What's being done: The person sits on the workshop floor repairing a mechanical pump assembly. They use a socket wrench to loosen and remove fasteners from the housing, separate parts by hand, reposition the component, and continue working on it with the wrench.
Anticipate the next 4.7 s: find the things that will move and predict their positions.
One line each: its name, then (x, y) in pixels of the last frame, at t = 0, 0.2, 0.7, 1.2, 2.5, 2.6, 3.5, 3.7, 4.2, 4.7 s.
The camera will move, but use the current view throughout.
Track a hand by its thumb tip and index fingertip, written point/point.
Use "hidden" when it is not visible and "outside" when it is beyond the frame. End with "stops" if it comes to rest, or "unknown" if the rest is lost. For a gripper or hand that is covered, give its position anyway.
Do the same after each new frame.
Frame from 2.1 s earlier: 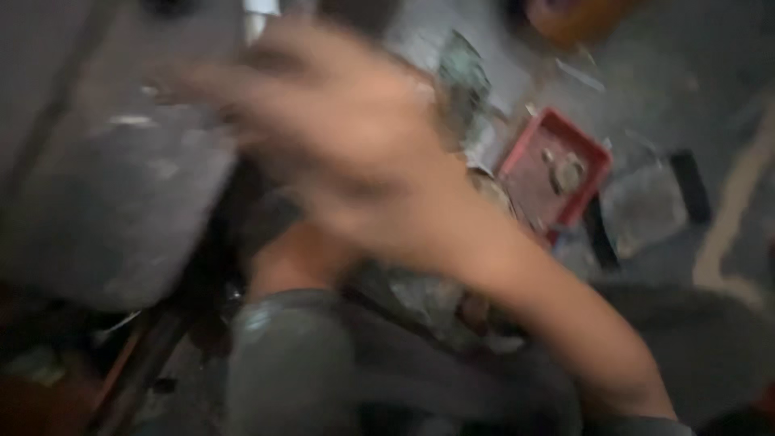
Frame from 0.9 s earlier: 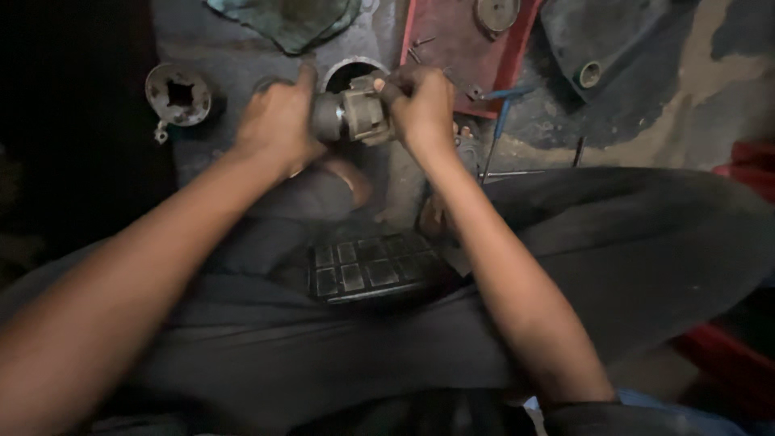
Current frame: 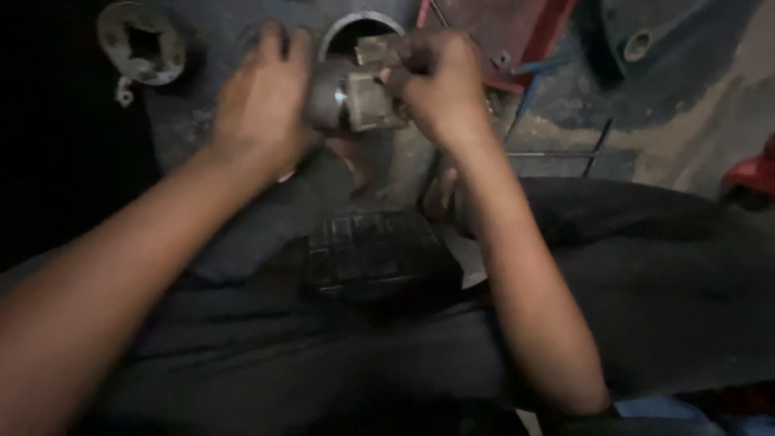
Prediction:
cylindrical metal pump assembly: (348, 92) (343, 95) (335, 99) (326, 111) (324, 83) (328, 82) (343, 88) (346, 72) (333, 83) (324, 103)
left hand: (311, 138)/(298, 38) (308, 137)/(295, 45) (295, 147)/(291, 41) (294, 159)/(284, 72) (353, 119)/(289, 49) (349, 118)/(291, 48) (366, 125)/(316, 63) (341, 108)/(319, 52) (319, 121)/(312, 69) (371, 70)/(335, 55)
right hand: (387, 75)/(395, 70) (382, 70)/(390, 55) (377, 70)/(394, 52) (359, 72)/(364, 83) unknown

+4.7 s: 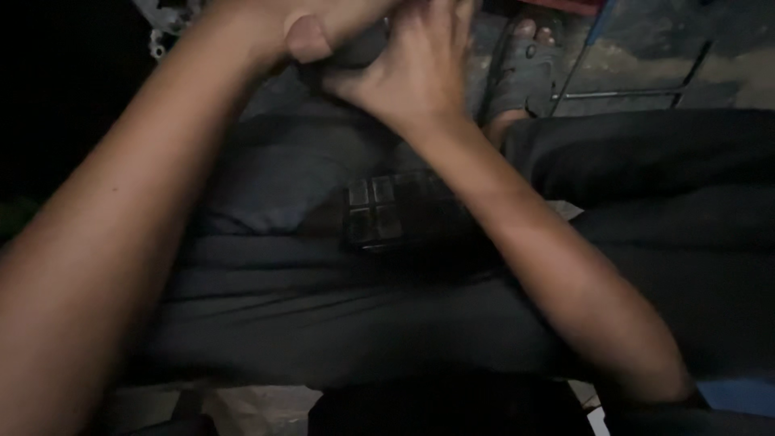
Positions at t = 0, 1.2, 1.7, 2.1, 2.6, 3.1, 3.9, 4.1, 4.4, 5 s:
cylindrical metal pump assembly: (357, 48) outside outside outside outside outside outside outside outside outside
left hand: (408, 1)/outside outside outside outside outside outside outside outside outside outside
right hand: (337, 73)/outside (349, 48)/outside outside outside outside outside (351, 39)/outside (325, 26)/outside (304, 37)/outside (382, 27)/outside

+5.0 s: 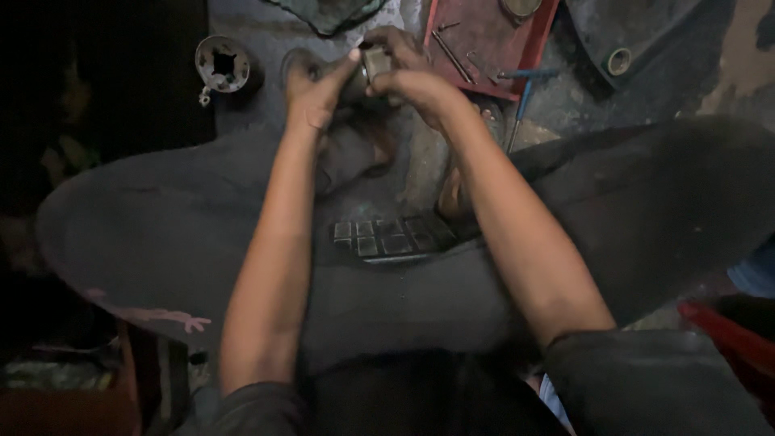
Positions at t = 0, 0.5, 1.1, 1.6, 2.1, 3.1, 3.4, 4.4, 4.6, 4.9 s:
cylindrical metal pump assembly: (363, 70) (363, 88) (359, 92) (356, 97) (361, 96) (358, 99) (357, 96) (355, 89) stops
left hand: (357, 49)/(326, 56) (331, 74)/(317, 74) (328, 73)/(316, 82) (328, 73)/(311, 86) (337, 73)/(313, 72) (336, 77)/(324, 82) (342, 92)/(323, 75) (353, 123)/(329, 79) (356, 134)/(333, 75) (336, 123)/(327, 70)
right hand: (369, 88)/(364, 40) (391, 57)/(369, 43) (382, 67)/(387, 51) (381, 75)/(378, 74) (389, 68)/(383, 67) (386, 72)/(381, 72) (385, 70)/(377, 68) (359, 53)/(346, 28) (365, 54)/(347, 23) (374, 55)/(352, 13)

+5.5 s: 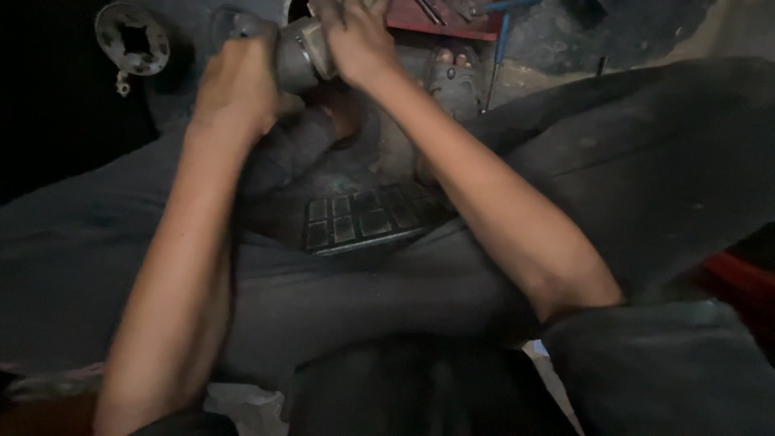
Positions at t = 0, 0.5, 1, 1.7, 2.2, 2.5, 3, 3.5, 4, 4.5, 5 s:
cylindrical metal pump assembly: (305, 51) (314, 52) (308, 43) (313, 33) (315, 30) (316, 28) (317, 20) (321, 23) (318, 17) (322, 8) outside
left hand: (295, 109)/(272, 31) (325, 103)/(266, 19) (343, 72)/(248, 17) (342, 49)/outside (348, 49)/outside (350, 42)/outside (351, 33)/outside (352, 31)/outside (350, 32)/outside outside outside

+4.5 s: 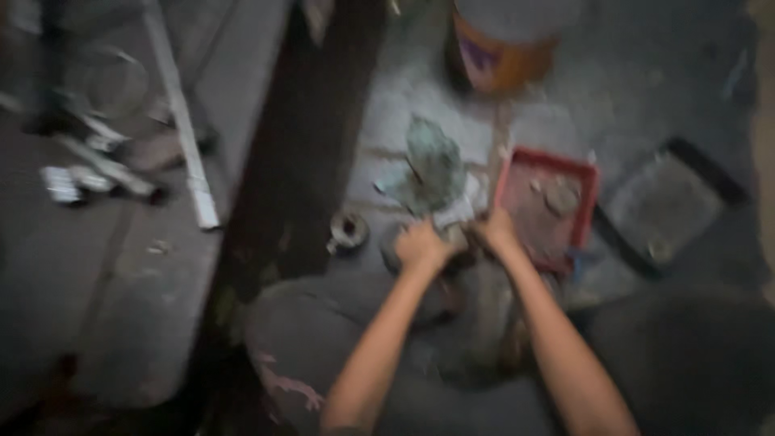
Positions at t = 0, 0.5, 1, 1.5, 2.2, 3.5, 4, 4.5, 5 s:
cylindrical metal pump assembly: (458, 240) (454, 231) (451, 230) (456, 236) (455, 240) (450, 247) (437, 256) (432, 252) (439, 264)
left hand: (467, 234)/(429, 218) (472, 236)/(427, 210) (469, 238)/(425, 208) (468, 242)/(425, 208) (474, 249)/(428, 213) (441, 272)/(428, 224) (427, 283)/(412, 239) (421, 276)/(410, 236) (434, 286)/(425, 239)
right hand: (462, 220)/(474, 215) (459, 212)/(464, 218) (457, 214)/(463, 221) (459, 215)/(457, 223) (462, 223)/(471, 233) (471, 234)/(480, 236) (456, 242)/(469, 243) (458, 249)/(466, 258) (466, 251)/(466, 270)

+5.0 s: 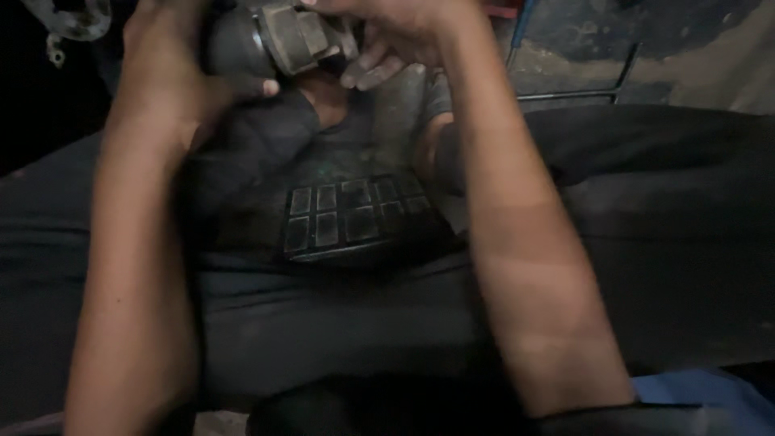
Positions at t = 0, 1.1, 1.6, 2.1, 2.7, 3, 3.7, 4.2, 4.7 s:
cylindrical metal pump assembly: (272, 39) (278, 46) (283, 42) (279, 23) (258, 2) outside outside outside outside
left hand: (272, 91)/outside (269, 83)/(226, 5) (274, 80)/(237, 0) (317, 73)/outside outside (301, 17)/outside (321, 15)/outside (319, 20)/outside (327, 12)/outside
right hand: outside/(334, 34) outside/(341, 23) (350, 7)/(348, 30) outside/(331, 15) outside outside outside outside outside

